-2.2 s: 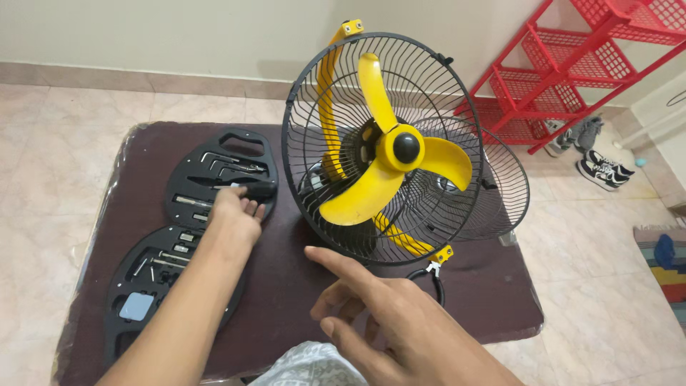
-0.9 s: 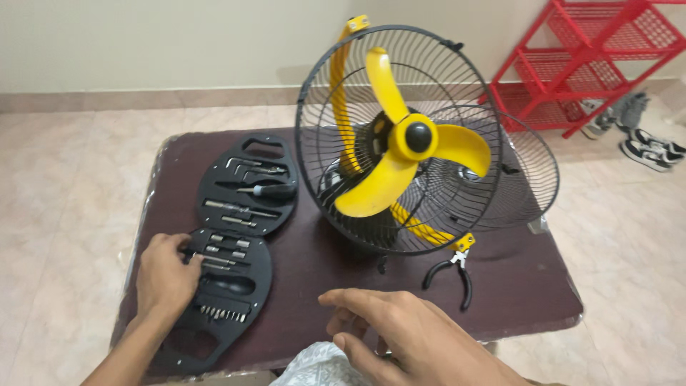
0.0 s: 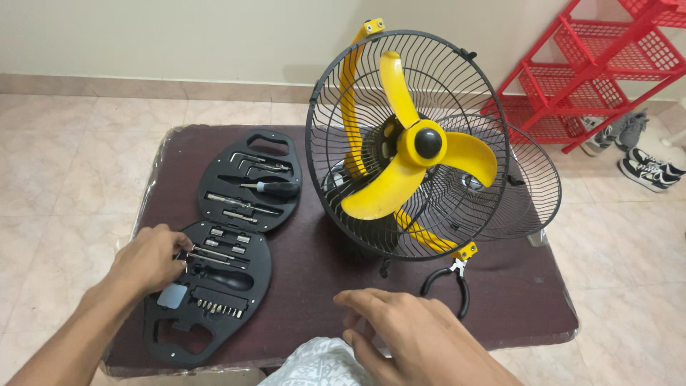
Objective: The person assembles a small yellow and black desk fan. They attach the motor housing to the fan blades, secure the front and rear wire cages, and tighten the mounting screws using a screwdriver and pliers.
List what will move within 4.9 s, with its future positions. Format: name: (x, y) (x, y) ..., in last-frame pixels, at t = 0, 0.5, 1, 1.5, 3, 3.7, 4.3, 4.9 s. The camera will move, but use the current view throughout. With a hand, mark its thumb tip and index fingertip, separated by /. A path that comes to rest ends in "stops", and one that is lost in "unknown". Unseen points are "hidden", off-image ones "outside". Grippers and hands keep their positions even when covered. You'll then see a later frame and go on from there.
small silver precision screwdriver: (211, 253) (214, 251) (213, 249) (193, 245) (434, 156) (428, 154) (427, 149) (457, 114)
left hand: (183, 261)/(187, 247) (187, 265)/(185, 250) (178, 256)/(182, 246) (174, 243)/(166, 242) (403, 238)/(395, 196) (410, 241)/(401, 201) (410, 241)/(403, 204) (390, 188)/(387, 140)
right hand: (352, 337)/(344, 304) (337, 352)/(333, 315) (329, 352)/(322, 315) (327, 333)/(319, 306) (442, 159)/(453, 150) (430, 156)/(436, 140) (423, 139)/(441, 151) (457, 100)/(476, 131)

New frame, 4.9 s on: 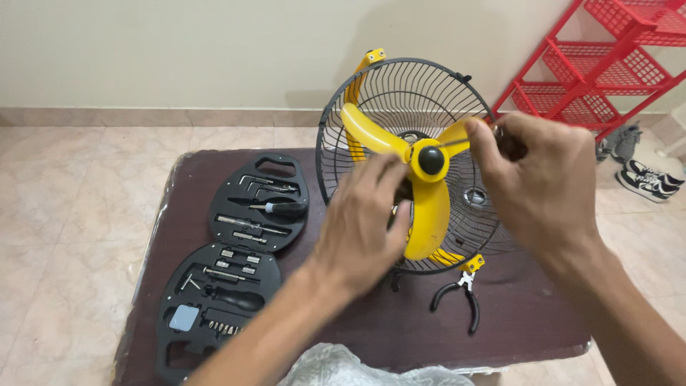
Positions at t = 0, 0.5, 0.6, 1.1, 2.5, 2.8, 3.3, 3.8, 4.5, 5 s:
small silver precision screwdriver: (467, 139) (464, 142) (465, 154) (439, 173) (434, 173) stops
left hand: (405, 210)/(401, 165) (377, 186)/(401, 151) (372, 182)/(400, 152) (382, 159)/(410, 142) (398, 186)/(405, 146) (398, 186)/(405, 147) (399, 187)/(406, 148) (404, 188)/(408, 146) stops
right hand: (468, 127)/(486, 155) (471, 137)/(481, 132) (468, 147)/(478, 143) (443, 171)/(453, 164) (436, 174)/(438, 164) (435, 176)/(436, 168) (428, 173)/(437, 173) (432, 170)/(444, 180) (430, 167)/(444, 174) (429, 172)/(441, 174)

